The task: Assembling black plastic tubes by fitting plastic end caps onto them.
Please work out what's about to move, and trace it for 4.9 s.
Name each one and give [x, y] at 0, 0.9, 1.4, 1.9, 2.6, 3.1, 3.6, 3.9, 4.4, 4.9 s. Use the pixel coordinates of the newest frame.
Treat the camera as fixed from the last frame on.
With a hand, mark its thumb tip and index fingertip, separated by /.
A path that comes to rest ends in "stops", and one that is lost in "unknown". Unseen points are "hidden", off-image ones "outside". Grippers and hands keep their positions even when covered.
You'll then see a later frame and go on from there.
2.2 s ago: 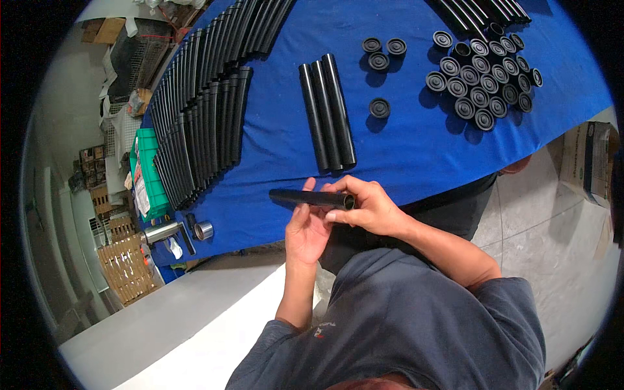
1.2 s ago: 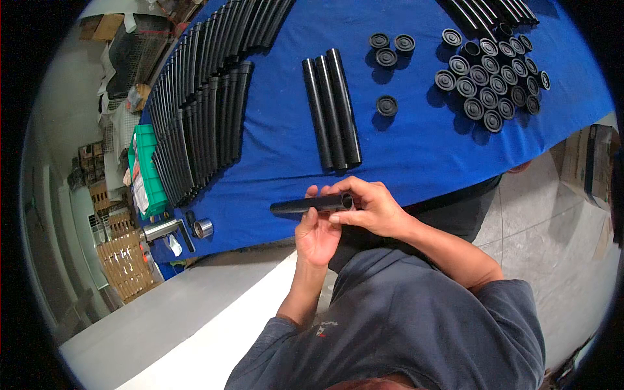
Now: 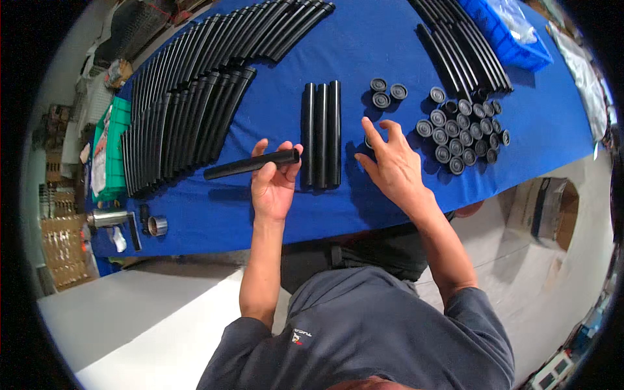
black plastic tube: [253, 164] [267, 127] [268, 135] [267, 136] [264, 135] [281, 145] [276, 150] stops
round black end cap: [370, 141] [335, 109] [339, 121] [341, 121] [332, 121] [338, 130] [327, 139] [324, 138] stops
left hand: [266, 165]/[262, 145] [299, 120]/[292, 107] [305, 129]/[297, 117] [307, 129]/[299, 116] [298, 129]/[292, 118] [270, 149]/[272, 138] [258, 155]/[264, 144] [255, 154]/[260, 142] [247, 157]/[253, 142] [254, 153]/[257, 140]
right hand: [364, 154]/[367, 124] [328, 120]/[325, 98] [330, 134]/[328, 113] [332, 133]/[330, 113] [324, 130]/[322, 113] [323, 147]/[318, 123] [314, 150]/[312, 131] [311, 150]/[311, 130] stops

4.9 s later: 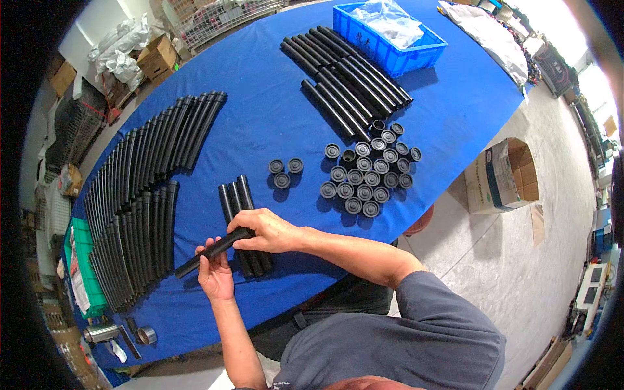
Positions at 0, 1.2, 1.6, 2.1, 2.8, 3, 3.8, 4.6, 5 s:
left hand: [201, 259]/[199, 247] [203, 258]/[200, 248] [210, 253]/[209, 242] [213, 251]/[209, 240] [215, 251]/[211, 242] [209, 255]/[208, 244] [204, 257]/[202, 245] stops

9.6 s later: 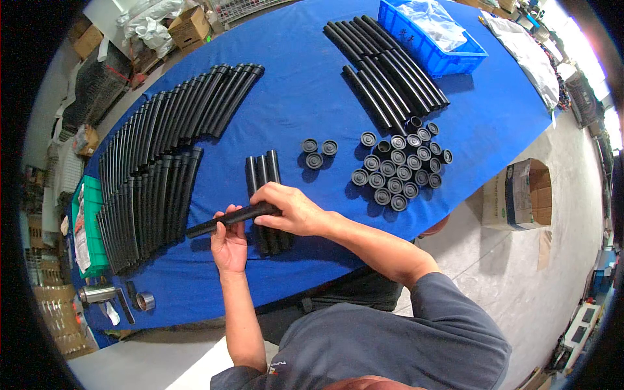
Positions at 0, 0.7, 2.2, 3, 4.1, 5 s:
right hand: [258, 221]/[254, 200] [261, 219]/[259, 200] [265, 214]/[266, 196] [265, 216]/[265, 197] [259, 220]/[263, 203] [255, 216]/[261, 202]

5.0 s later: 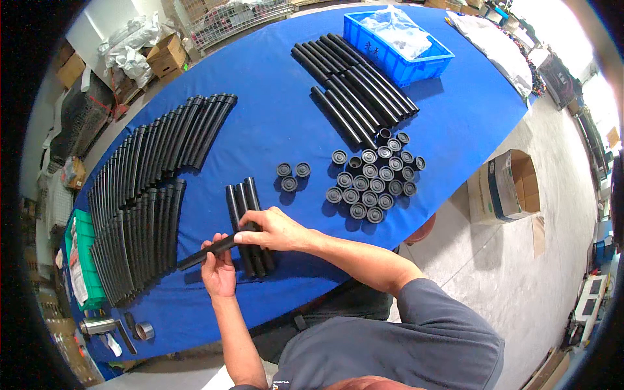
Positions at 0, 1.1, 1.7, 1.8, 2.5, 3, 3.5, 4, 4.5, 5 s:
black plastic tube: [217, 248] [216, 245] [223, 242] [224, 246] [184, 212] [182, 214] [180, 226] stops
round black end cap: [252, 230] [251, 224] [259, 218] [258, 219] [192, 178] stops
round black end cap: [284, 170] [284, 170] [284, 170] [284, 170] [284, 170] [284, 170] [282, 167] [229, 167] [237, 219] [256, 186]
left hand: [209, 254]/[206, 242] [213, 252]/[209, 240] [228, 251]/[218, 233] [231, 252]/[224, 233] [190, 216]/[180, 207] [191, 214]/[177, 202] [267, 177]/[283, 155] [229, 176]/[226, 155] [238, 227]/[229, 209] [235, 234]/[225, 217]
right hand: [239, 240]/[245, 227] [243, 236]/[241, 225] [252, 226]/[248, 216] [250, 228]/[245, 218] [249, 213]/[248, 183] [245, 231]/[250, 223] [244, 238]/[252, 231] [244, 219]/[248, 210] [237, 227]/[235, 208] [254, 193]/[253, 174]

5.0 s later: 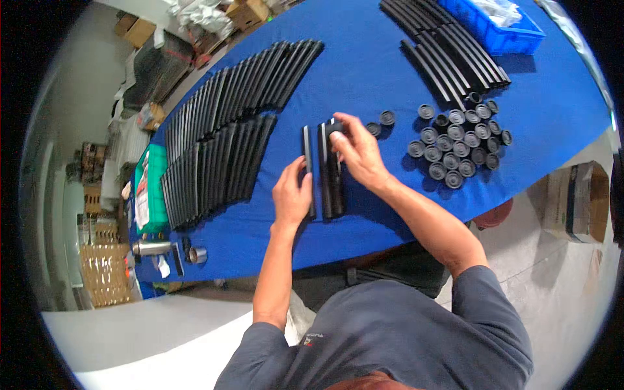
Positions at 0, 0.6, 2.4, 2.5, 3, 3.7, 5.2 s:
black plastic tube: [308, 170] [285, 166] [306, 213] [306, 215] [306, 213] [285, 210] [298, 209]
round black end cap: [335, 130] [335, 163] hidden hidden hidden hidden hidden
left hand: [309, 175]/[301, 158] [286, 178]/[276, 157] [301, 226]/[297, 208] [306, 228]/[299, 211] [307, 228]/[301, 213] [256, 217]/[266, 209] [295, 220]/[287, 210]
right hand: [333, 137]/[335, 119] [319, 148]/[318, 147] [321, 216]/[298, 207] [322, 219]/[299, 210] [320, 216]/[300, 208] [314, 219]/[291, 199] [315, 210]/[297, 199]

